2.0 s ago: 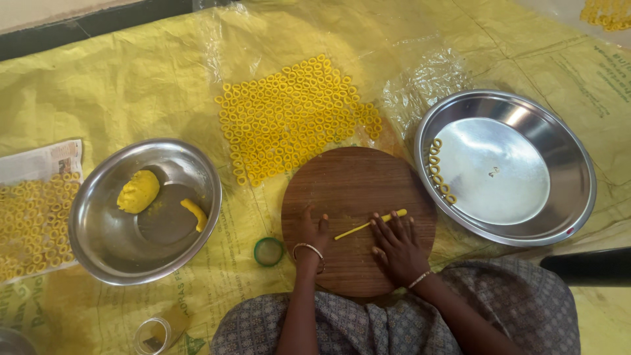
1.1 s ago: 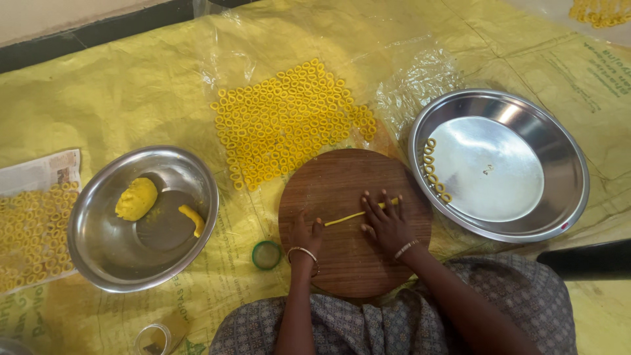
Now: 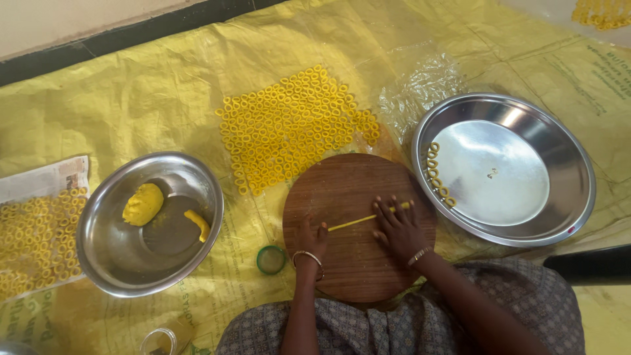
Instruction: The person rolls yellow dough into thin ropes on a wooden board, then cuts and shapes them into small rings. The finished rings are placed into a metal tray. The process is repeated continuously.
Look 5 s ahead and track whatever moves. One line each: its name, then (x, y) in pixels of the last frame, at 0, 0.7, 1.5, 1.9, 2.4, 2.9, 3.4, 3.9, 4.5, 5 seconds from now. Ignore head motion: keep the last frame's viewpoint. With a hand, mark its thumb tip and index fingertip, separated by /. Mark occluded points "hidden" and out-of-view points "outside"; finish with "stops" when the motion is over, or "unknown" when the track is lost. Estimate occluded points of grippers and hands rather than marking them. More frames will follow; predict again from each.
yellow dough rope: (370, 217) (373, 226) (370, 213) (373, 219) (374, 223) (377, 225) (376, 225) (377, 225) (381, 214) (385, 213)
left hand: (325, 223)/(310, 213) (325, 223)/(310, 213) (324, 224)/(310, 214) (326, 224)/(311, 215) (326, 225)/(311, 214) (326, 225)/(312, 214) (325, 226)/(310, 216) (323, 226)/(308, 215) (334, 236)/(336, 223) (350, 225)/(349, 226)
right hand: (374, 232)/(376, 202) (385, 250)/(386, 220) (376, 217)/(380, 189) (383, 233)/(388, 203) (388, 242)/(393, 211) (393, 246)/(398, 214) (395, 247)/(400, 215) (399, 248)/(404, 215) (404, 223)/(399, 207) (356, 244)/(357, 233)

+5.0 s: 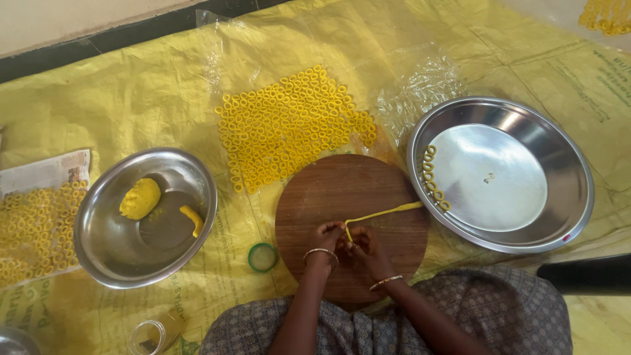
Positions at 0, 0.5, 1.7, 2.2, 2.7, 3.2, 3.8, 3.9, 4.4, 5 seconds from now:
small yellow dough ring: hidden hidden (345, 229) (338, 226) (334, 232) (332, 227) stops
left hand: (343, 224)/(343, 225) (346, 223)/(345, 226) (349, 234)/(345, 230) (335, 230)/(334, 223) (330, 228)/(331, 226) (327, 224)/(323, 217) (355, 224)/(353, 219) (356, 223)/(351, 220) (360, 214)/(356, 218) (361, 219)/(357, 218)
right hand: (349, 243)/(351, 232) (362, 236)/(356, 233) (360, 237)/(353, 229) (353, 238)/(355, 232) (378, 228)/(375, 219) (383, 226)/(378, 220) (380, 227)/(375, 222) (377, 229)/(373, 224) (366, 231)/(369, 224) (378, 226)/(378, 220)

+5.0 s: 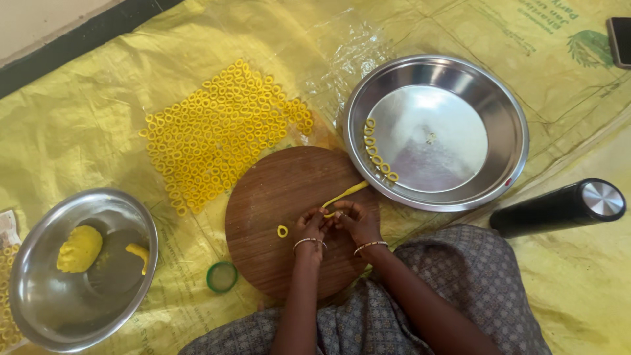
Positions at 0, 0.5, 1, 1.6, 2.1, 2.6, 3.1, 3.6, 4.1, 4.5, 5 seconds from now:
yellow dough rope: (341, 196) (344, 198) (345, 199) (349, 199) (352, 197) (351, 198) (354, 199) (364, 194) (370, 190) (357, 189) (357, 189)
small yellow dough ring: hidden hidden hidden (331, 215) (331, 216) (329, 216) (328, 218) (336, 217) (328, 213) (346, 212) (354, 215)
left hand: (320, 210)/(317, 210) (324, 209)/(322, 208) (323, 208)/(325, 208) (325, 211)/(328, 207) (330, 211)/(330, 209) (328, 212)/(328, 208) (326, 215)/(325, 210) (332, 214)/(330, 210) (324, 209)/(323, 205) (340, 206)/(339, 200) (349, 209)/(351, 207)
right hand: (337, 215)/(336, 208) (339, 210)/(342, 204) (343, 213)/(345, 206) (336, 213)/(336, 209) (334, 214)/(334, 208) (350, 213)/(338, 201) (338, 217)/(332, 207) (348, 218)/(342, 208) (352, 221)/(347, 209) (367, 220)/(362, 212) (363, 215)/(360, 209)

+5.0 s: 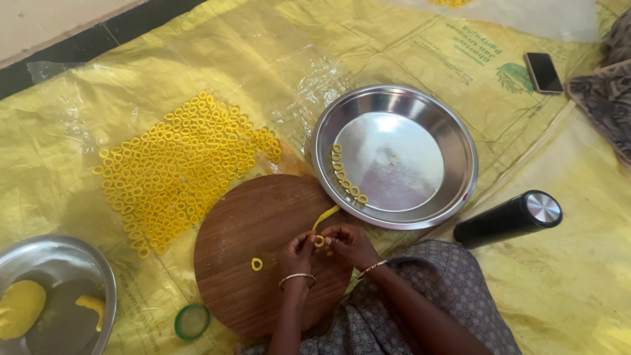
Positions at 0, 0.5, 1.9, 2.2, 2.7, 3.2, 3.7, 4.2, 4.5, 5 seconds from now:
yellow dough rope: (323, 216) (323, 216) (323, 216) (323, 216) (323, 216) (323, 216) (323, 216) (309, 218) stops
small yellow dough ring: (318, 241) (319, 239) (294, 252) (291, 252) (294, 253) (294, 251) (295, 251) (357, 184) (365, 200) (364, 199)
left hand: (313, 235)/(314, 233) (316, 236)/(318, 234) (287, 250)/(285, 245) (284, 250)/(282, 245) (290, 250)/(287, 245) (287, 250)/(288, 248) (285, 249)/(289, 246) (297, 248)/(294, 240) (300, 248)/(301, 240) (301, 247)/(300, 239)
right hand: (328, 240)/(324, 235) (327, 238)/(322, 233) (342, 271)/(294, 269) (302, 269)/(285, 262) (303, 250)/(298, 246) (297, 251)/(293, 248) (297, 248)/(294, 247) (359, 188)/(359, 183) (367, 197)/(368, 195) (367, 198)/(367, 196)

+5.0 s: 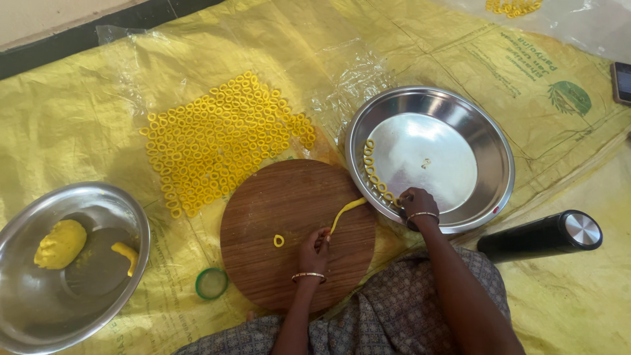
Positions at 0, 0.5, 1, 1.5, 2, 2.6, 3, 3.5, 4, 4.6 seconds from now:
small yellow dough ring: (279, 240) (279, 240) (276, 242) (324, 232) (331, 234) (330, 234) (341, 223) (408, 205) (407, 205) hidden
left hand: (329, 237)/(329, 230) (330, 236)/(330, 229) (272, 247)/(272, 240) (320, 234)/(317, 229) (324, 232)/(323, 227) (323, 235)/(324, 230) (332, 237)/(323, 219) (334, 233)/(327, 223) (333, 234)/(326, 225) (284, 241)/(280, 230)
right hand: (401, 201)/(401, 199) (408, 194)/(404, 192) (360, 214)/(351, 204) (333, 228)/(327, 219) (334, 229)/(328, 225) (336, 236)/(333, 227) (349, 223)/(345, 215) (409, 203)/(411, 202) (411, 200)/(410, 200) (396, 190)/(390, 185)

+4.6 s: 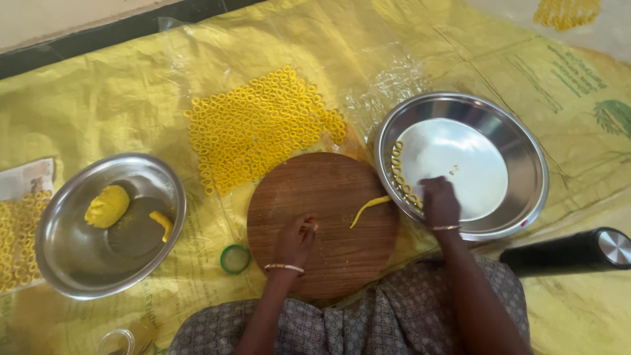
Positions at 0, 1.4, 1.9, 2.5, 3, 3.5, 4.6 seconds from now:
yellow dough rope: (367, 205) (330, 227) (328, 222) (327, 220) stops
left hand: (314, 227)/(312, 218) (310, 233)/(310, 223) (306, 230)/(302, 222) stops
right hand: (427, 192)/(421, 186) (346, 230)/(334, 214) (320, 243)/(323, 212) (321, 236)/(326, 204) (323, 236)/(328, 205) (323, 233)/(330, 203) (328, 235)/(337, 202)

